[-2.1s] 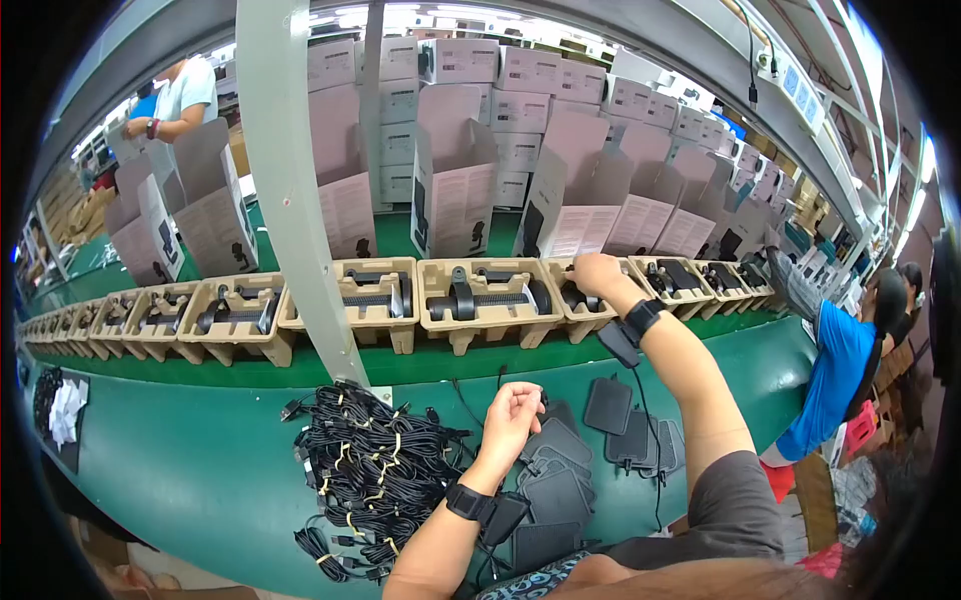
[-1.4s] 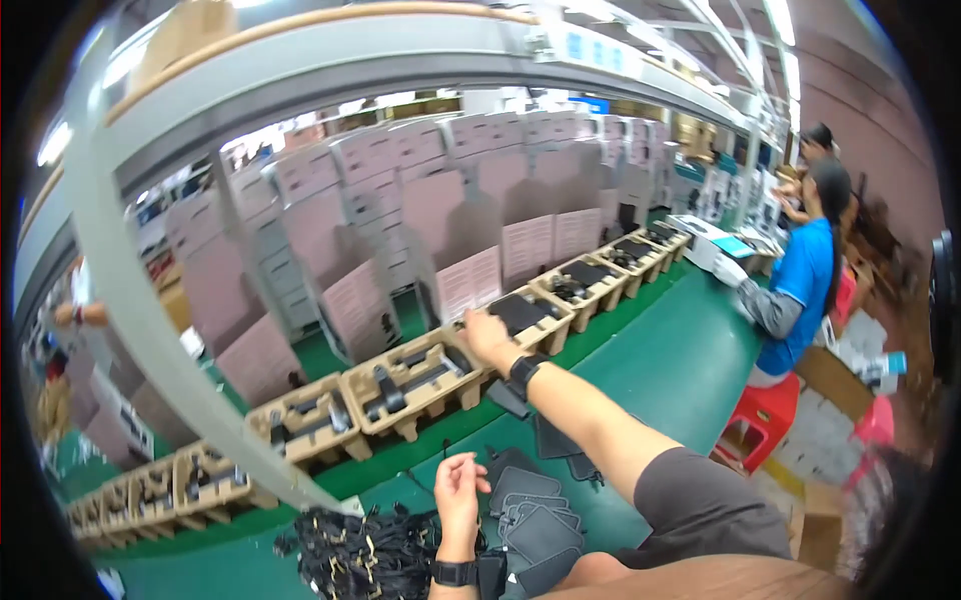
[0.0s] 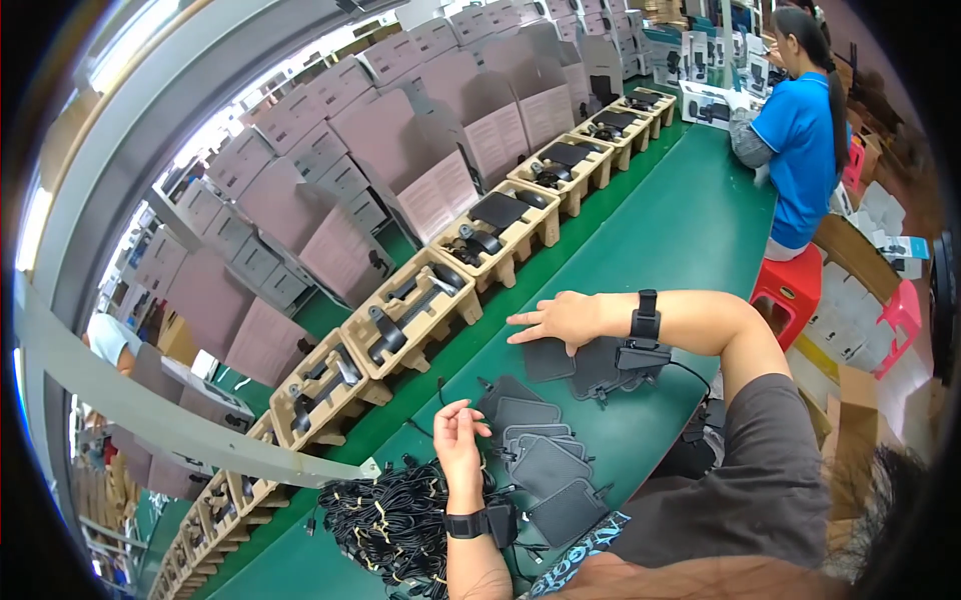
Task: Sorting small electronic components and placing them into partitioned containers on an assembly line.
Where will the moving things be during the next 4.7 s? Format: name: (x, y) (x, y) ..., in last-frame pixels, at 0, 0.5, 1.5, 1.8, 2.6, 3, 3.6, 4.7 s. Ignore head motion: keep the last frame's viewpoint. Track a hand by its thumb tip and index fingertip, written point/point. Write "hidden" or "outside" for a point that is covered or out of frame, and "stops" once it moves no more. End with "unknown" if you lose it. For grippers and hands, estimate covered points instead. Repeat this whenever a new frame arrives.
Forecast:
black rectangular pad: (547, 355) (404, 291) stops
coiled black cable: hidden hidden (446, 493) (418, 472) (404, 458) (380, 401) (406, 440) (392, 301)
left hand: (467, 410)/(469, 403) (463, 414)/(465, 408) (387, 445)/(374, 440) (386, 443)/(377, 439) (451, 439)/(444, 416) (483, 446)/(492, 437) (414, 444)/(421, 439) (420, 448)/(427, 441)
right hand: (576, 354)/(518, 342) (434, 284)/(438, 267) (474, 474)/(457, 471) (458, 449)/(430, 442) (431, 435)/(432, 433) (384, 375)/(375, 391) (436, 427)/(399, 405) (398, 292)/(397, 285)

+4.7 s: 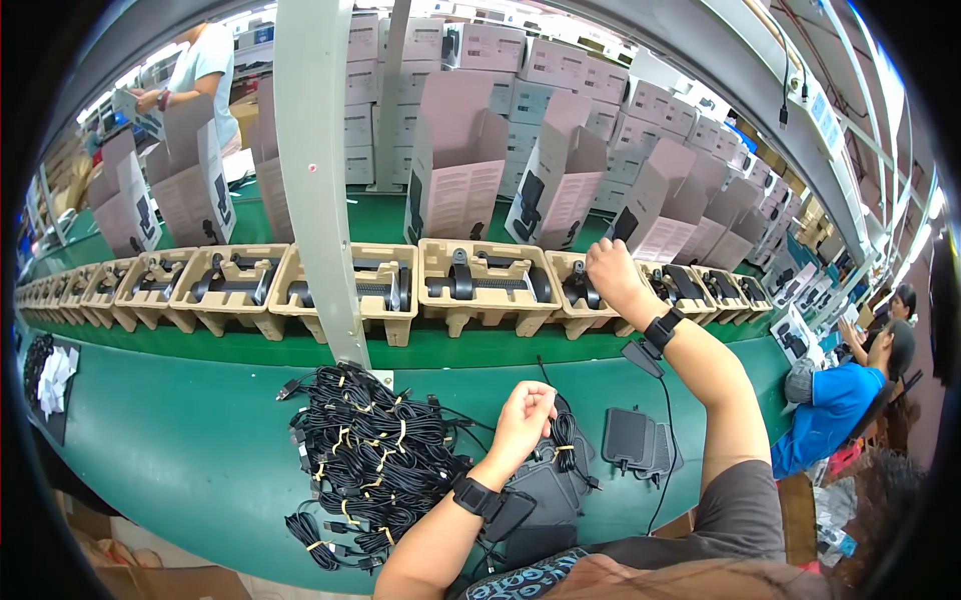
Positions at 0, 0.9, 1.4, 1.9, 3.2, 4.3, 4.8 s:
black rectangular pad: (625, 435) (625, 435) (625, 435) (625, 435) (625, 435) (560, 442) (550, 410)
coiled black cable: (595, 270) (574, 281) (561, 278) (568, 283) (576, 283) stops
coiled black cable: (563, 442) (563, 442) (563, 442) (563, 442) (487, 443) (422, 386) (407, 392)
left hand: (553, 395)/(555, 394) (539, 404)/(540, 403) (529, 412)/(531, 407) (516, 421)/(517, 412) (476, 420)/(476, 413) (411, 377)/(435, 394) (426, 404)/(424, 393)
right hand: (598, 268)/(599, 263) (580, 254)/(589, 255) (560, 276)/(568, 265) (557, 282)/(565, 280) (494, 456)/(522, 441) (532, 459)/(566, 414) (552, 414)/(552, 385)

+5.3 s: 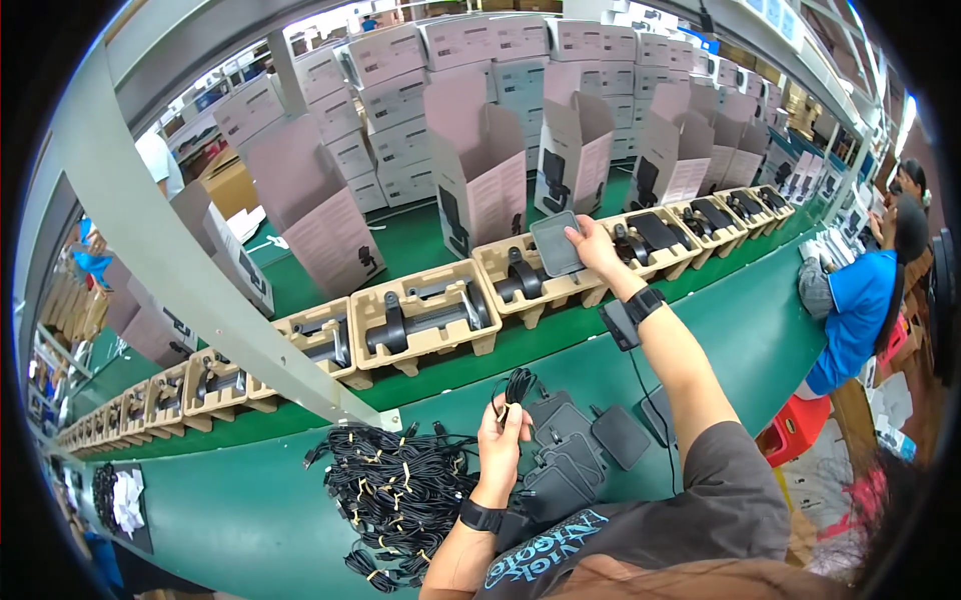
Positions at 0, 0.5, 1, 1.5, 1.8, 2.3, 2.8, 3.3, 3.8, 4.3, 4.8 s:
black rectangular pad: (659, 414) (659, 414) (659, 414) (659, 414) (659, 414) (659, 414) (659, 414) (659, 414) (659, 414) (595, 404) (470, 267)
coiled black cable: (510, 399) (508, 350) (504, 293) (510, 270) (513, 272) (497, 269) stops
left hand: (516, 406)/(518, 400) (517, 411)/(530, 420) (497, 403)/(480, 382) (496, 409)/(484, 391) (492, 412)/(481, 395) (486, 418)/(478, 402) (484, 428)/(478, 413) (471, 440)/(466, 424) (455, 438)/(455, 423) (447, 436)/(446, 422) (443, 445)/(441, 430)
right hand: (562, 231)/(567, 220) (531, 437)/(498, 412) (523, 311)/(516, 289) (528, 260)/(521, 245) (516, 264)/(516, 256) (492, 259)/(504, 258) (502, 265)/(506, 259) (493, 267)/(496, 259) (586, 394)/(612, 353) (590, 439)/(585, 406) (479, 261)/(483, 244)

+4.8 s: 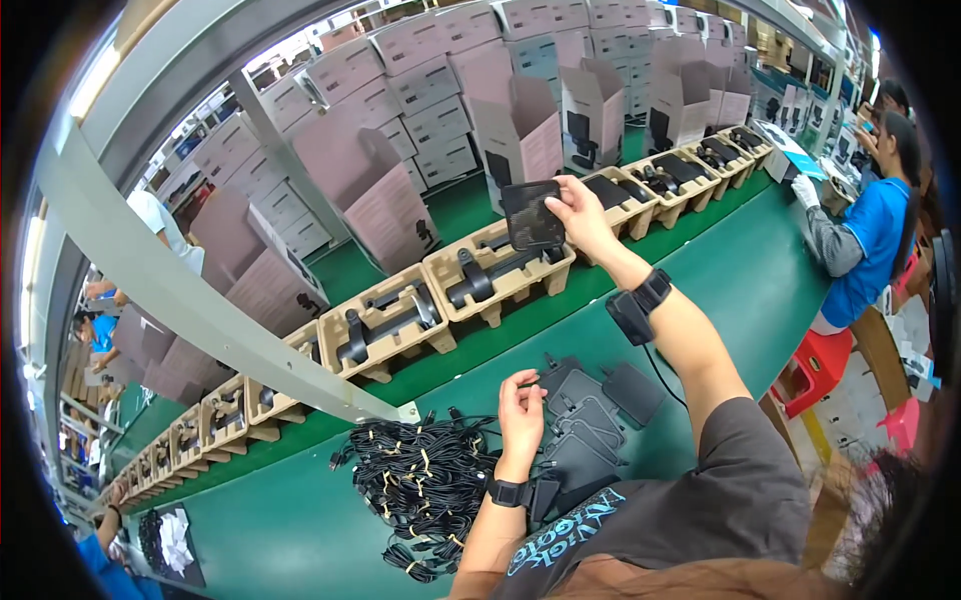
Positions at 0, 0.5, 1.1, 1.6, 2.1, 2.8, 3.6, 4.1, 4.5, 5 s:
black rectangular pad: (533, 214) (509, 239) (500, 249) stops
coiled black cable: hidden hidden (407, 465) (460, 358) (438, 342) (463, 275) (452, 273) (456, 280) (463, 274) (444, 286)
left hand: (539, 387)/(534, 373) (542, 388)/(539, 374) (544, 391)/(538, 367) (477, 380)/(486, 372) (489, 385)/(492, 377) (499, 394)/(496, 382) (491, 401)/(489, 392) (481, 411)/(480, 402) (475, 418)/(474, 409) (463, 422)/(462, 413)
right hand: (548, 202)/(547, 187) (524, 228)/(523, 213) (430, 466)/(417, 444) (478, 335)/(474, 340) (477, 329)/(463, 312) (463, 248)/(468, 246) (455, 247)/(472, 237) (465, 269)/(470, 266) (469, 266)/(470, 256) (569, 448)/(535, 395)

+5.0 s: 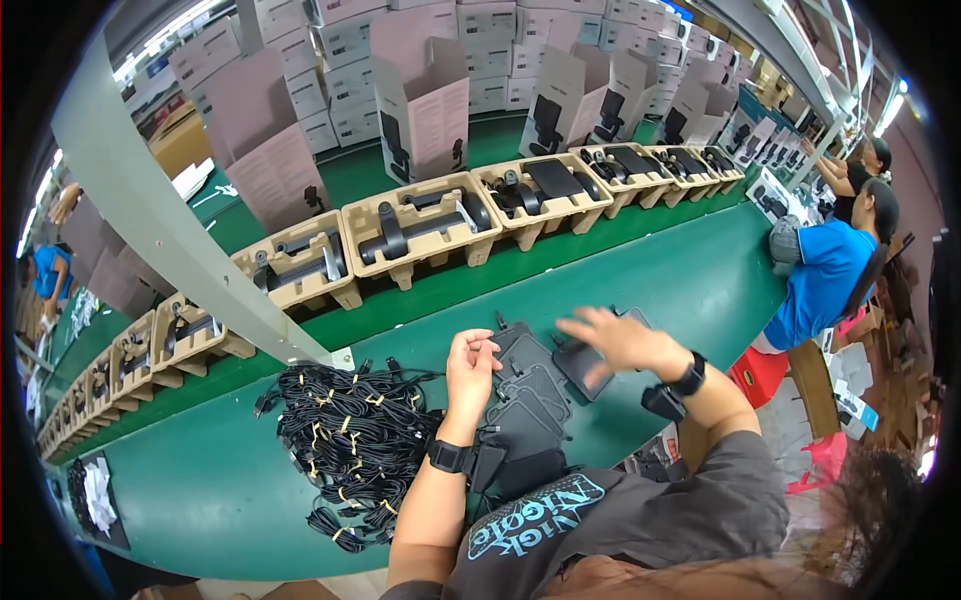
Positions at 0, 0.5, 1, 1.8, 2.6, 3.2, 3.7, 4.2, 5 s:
black rectangular pad: (581, 367) (572, 370) (465, 211) (434, 207) stops
coiled black cable: hidden hidden hidden hidden (416, 306) (384, 312) (378, 212) (382, 223) (386, 225)
left hand: (492, 342)/(492, 333) (485, 345)/(485, 336) (479, 349)/(481, 341) (486, 359)/(478, 341) (420, 334)/(430, 324) (431, 343)/(421, 327) (437, 355)/(430, 340) (434, 352)/(430, 339) (427, 361)/(425, 345)
right hand: (595, 377)/(569, 321) (591, 394)/(551, 350) (495, 219)/(506, 216) (345, 375)/(364, 357) (452, 248)/(435, 266) (424, 304)/(415, 276) (396, 206)/(407, 194) (384, 203)/(395, 193) (402, 208)/(404, 203)

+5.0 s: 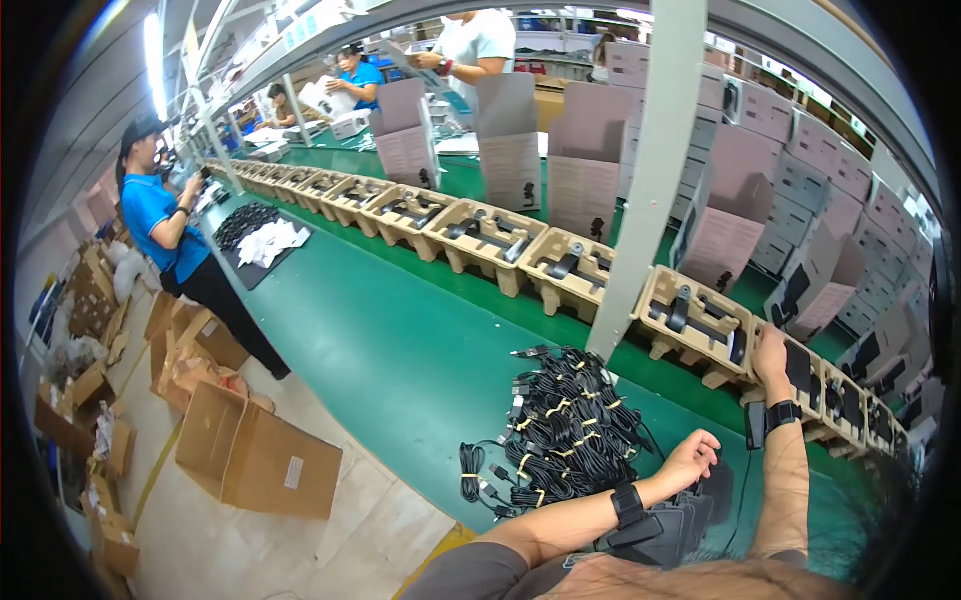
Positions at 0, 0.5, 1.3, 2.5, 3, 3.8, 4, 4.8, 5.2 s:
black rectangular pad: hidden hidden (724, 513) (716, 317) stops
coiled black cable: hidden hidden hidden hidden (568, 384) (694, 391) (663, 421) (686, 302) (671, 303)
left hand: (709, 458)/(717, 447) (701, 453)/(704, 445) (689, 457)/(695, 440) (680, 436)/(683, 432) (673, 469)/(678, 462) (665, 404)/(674, 401) (662, 411)/(672, 410) (651, 425)/(658, 410) (644, 420)/(651, 405)
right hand: (761, 338)/(763, 336) (755, 355)/(759, 343) (727, 526)/(756, 503) (734, 304)/(737, 293) (568, 403)/(581, 375) (692, 396)/(690, 395) (666, 432)/(674, 410) (691, 296)/(700, 303) (678, 280)/(683, 283)

